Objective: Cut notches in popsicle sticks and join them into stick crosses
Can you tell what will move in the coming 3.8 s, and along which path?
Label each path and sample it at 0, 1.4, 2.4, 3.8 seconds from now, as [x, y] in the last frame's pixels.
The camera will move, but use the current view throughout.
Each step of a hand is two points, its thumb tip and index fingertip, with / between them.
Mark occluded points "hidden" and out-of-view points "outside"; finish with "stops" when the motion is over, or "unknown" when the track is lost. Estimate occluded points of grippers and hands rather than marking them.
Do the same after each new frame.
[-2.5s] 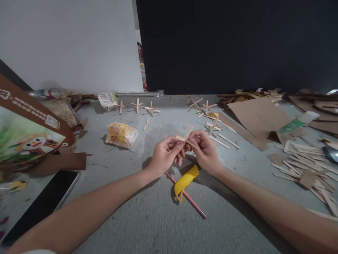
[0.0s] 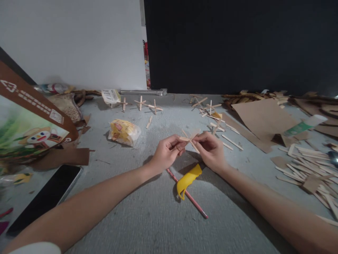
wooden stick cross: [190, 140] [186, 139] [182, 136] [182, 137]
left hand: [190, 142]/[188, 146] [190, 141]/[183, 136] [182, 137]/[178, 130] [185, 140]/[183, 134]
right hand: [192, 141]/[192, 143] [189, 139]/[189, 142] [191, 135]/[190, 134] [190, 134]/[188, 134]

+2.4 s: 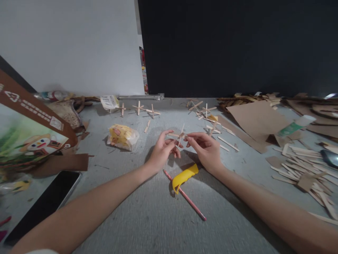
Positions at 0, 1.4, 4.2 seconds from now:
left hand: [179, 140]/[176, 133] [182, 143]/[180, 137] [187, 138]/[194, 132]
right hand: [187, 139]/[187, 137] [187, 138]/[185, 137] [217, 127]/[217, 125]

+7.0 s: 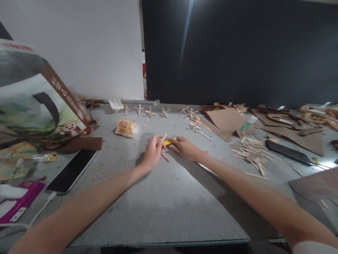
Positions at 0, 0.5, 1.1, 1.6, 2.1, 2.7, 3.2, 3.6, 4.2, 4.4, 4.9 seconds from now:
yellow utility knife: [169, 142] [177, 126] stops
red pencil: [161, 152] [158, 144] [188, 139] [193, 144] [197, 148] [192, 138] [195, 136] [194, 135] [190, 140] stops
wooden popsicle stick: [163, 139] [154, 143] [167, 160] [169, 153] [169, 156] [172, 147] stops
left hand: [163, 138]/[164, 140] [155, 138]/[156, 136] [168, 154]/[172, 155] [168, 158]/[173, 152] [172, 162]/[174, 153] [176, 154]/[176, 143] [175, 154]/[175, 142] [174, 152]/[173, 140] [174, 154]/[175, 142] stops
right hand: [170, 146]/[166, 141] [159, 149]/[157, 144] [187, 147]/[183, 147] [188, 144]/[180, 138] [183, 144]/[182, 145] [178, 137]/[177, 144] [190, 131]/[179, 146] [182, 134]/[177, 139] [176, 144]/[176, 146] [177, 143]/[176, 146] [177, 145]/[179, 148]

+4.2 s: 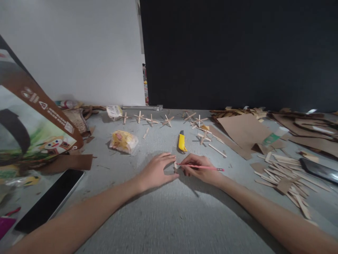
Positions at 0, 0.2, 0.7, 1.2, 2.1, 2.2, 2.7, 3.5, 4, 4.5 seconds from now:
right hand: [181, 166]/[181, 168] [183, 166]/[182, 168] [183, 168]/[185, 170] [183, 167]/[184, 170] [183, 166]/[184, 169] [183, 166]/[182, 168] [182, 169]/[184, 171] stops

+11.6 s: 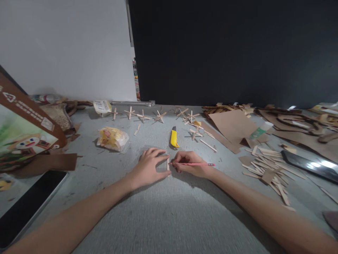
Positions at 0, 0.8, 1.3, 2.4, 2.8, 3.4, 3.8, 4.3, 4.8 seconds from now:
left hand: [170, 173]/[171, 159] [170, 173]/[171, 158] [170, 172]/[171, 159] [170, 173]/[171, 159] [163, 159]/[166, 147] [164, 166]/[170, 152] [171, 176]/[171, 155] stops

